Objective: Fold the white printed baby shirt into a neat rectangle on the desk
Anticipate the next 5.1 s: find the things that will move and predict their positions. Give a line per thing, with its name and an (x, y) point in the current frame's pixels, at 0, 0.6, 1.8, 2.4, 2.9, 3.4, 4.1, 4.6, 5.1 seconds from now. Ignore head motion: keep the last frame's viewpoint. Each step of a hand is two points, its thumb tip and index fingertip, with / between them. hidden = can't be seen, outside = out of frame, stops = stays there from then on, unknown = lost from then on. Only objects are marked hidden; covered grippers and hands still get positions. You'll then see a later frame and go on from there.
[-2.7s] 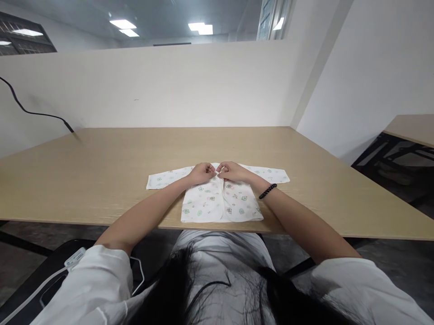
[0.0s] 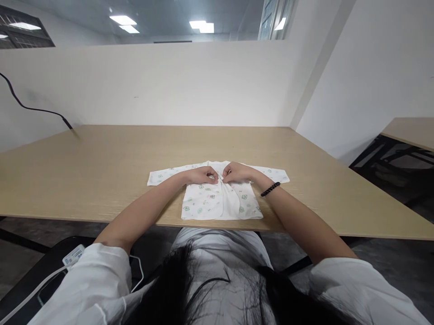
white printed baby shirt: (220, 190) (220, 190) (219, 190) (221, 191) (220, 192) (219, 192) (219, 189) (217, 163) (217, 179)
left hand: (219, 184)/(218, 184) (218, 185)/(217, 185) (217, 182)/(207, 185) (220, 199)/(218, 195) (217, 196)/(218, 195) unknown
right hand: (227, 184)/(227, 183) (219, 186)/(224, 185) (215, 199)/(228, 194) (226, 200)/(228, 194) (221, 198)/(222, 197) (219, 197)/(221, 196) (248, 172)/(253, 168) (268, 143)/(270, 144) (292, 191)/(292, 186)

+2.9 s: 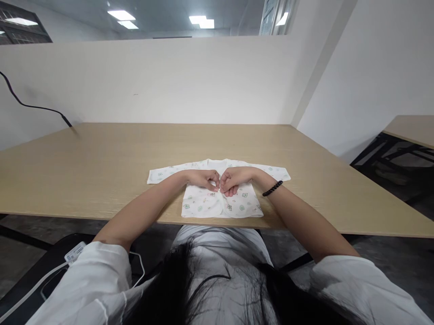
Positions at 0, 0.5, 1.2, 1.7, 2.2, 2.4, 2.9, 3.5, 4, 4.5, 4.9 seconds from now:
white printed baby shirt: (220, 190) (220, 190) (220, 186) (218, 161) (218, 177) (218, 176) (220, 180) (222, 178) (221, 194) (224, 189) (225, 185)
right hand: (221, 196)/(223, 195) (220, 195)/(221, 194) (248, 170)/(254, 166) (269, 140)/(271, 141) (293, 189)/(292, 184) (288, 186)/(294, 193) (284, 163)/(293, 158) (271, 179)/(275, 170) (260, 243)/(249, 212) (269, 195)/(267, 196) (282, 185)/(291, 174)

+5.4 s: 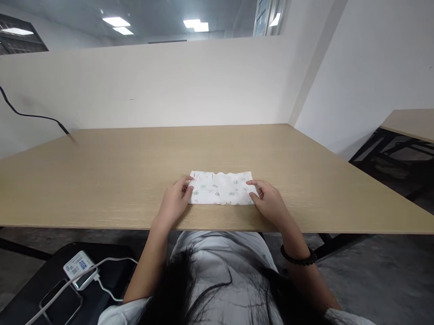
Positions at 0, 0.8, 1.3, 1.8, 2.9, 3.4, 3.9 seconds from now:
white printed baby shirt: (221, 188) (217, 188) (220, 197) (226, 235) (229, 276) (221, 250) (220, 251)
left hand: (192, 187)/(194, 181) (230, 219)/(222, 190) (205, 235)/(205, 201) (175, 242)/(187, 239) (223, 253)/(219, 265) unknown
right hand: (252, 193)/(247, 185) (232, 202)/(238, 181) (250, 235)/(245, 199) (279, 256)/(268, 246) (230, 251)/(229, 253) (294, 259)/(280, 256) (274, 209)/(270, 213)

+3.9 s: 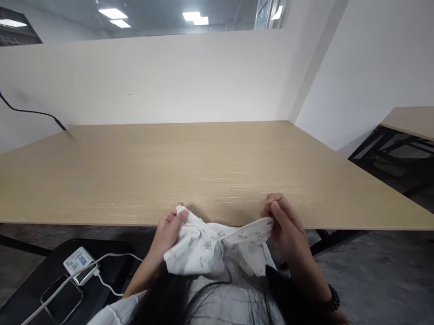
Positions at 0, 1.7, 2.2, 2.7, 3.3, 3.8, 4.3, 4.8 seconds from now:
white printed baby shirt: (218, 246) (194, 252) (229, 286) (219, 290) (226, 226) (224, 188) (219, 186) (221, 186)
right hand: (273, 205)/(269, 209) (224, 245)/(213, 252) (263, 236)/(248, 232) (233, 244)/(234, 243) (294, 201)/(298, 209) (241, 148)/(255, 151) (251, 160)/(254, 160) (227, 172)/(233, 170)

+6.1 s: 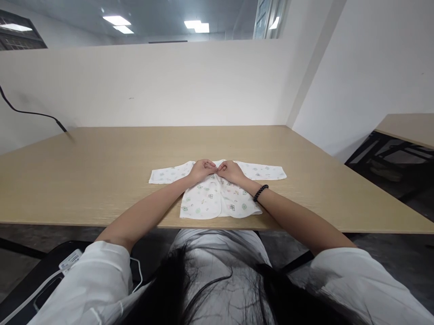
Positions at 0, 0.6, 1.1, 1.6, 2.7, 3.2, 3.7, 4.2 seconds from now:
left hand: (218, 171)/(215, 169) (216, 173)/(216, 171) (214, 175)/(214, 176) (218, 184)/(215, 185) (216, 181)/(215, 182) (216, 181)/(215, 183) (216, 183)/(213, 183) (215, 191)/(209, 191)
right hand: (218, 175)/(218, 173) (220, 173)/(221, 174) (221, 184)/(225, 181) (226, 183)/(223, 184) (222, 182)/(227, 181) (222, 182)/(227, 181) (220, 183)/(226, 181) (218, 198)/(230, 193)

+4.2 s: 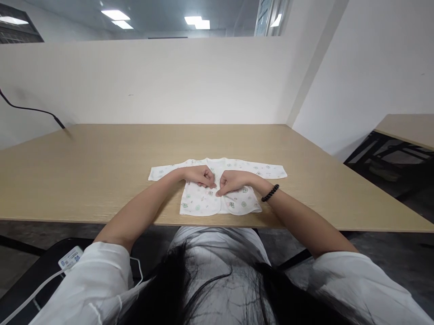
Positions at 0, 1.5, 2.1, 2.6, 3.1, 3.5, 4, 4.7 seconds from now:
white printed baby shirt: (219, 187) (219, 187) (218, 185) (215, 173) (213, 177) (212, 179) (215, 180) (217, 180)
left hand: (215, 189)/(209, 189) (217, 192)/(214, 192) (193, 169)/(188, 165) (171, 150)/(166, 150) (152, 198)/(157, 185) (148, 188)/(140, 190) (156, 161)/(143, 157) (205, 218)/(206, 189)
right hand: (218, 196)/(229, 191) (223, 193)/(224, 193) (248, 169)/(248, 163) (265, 145)/(267, 146) unknown

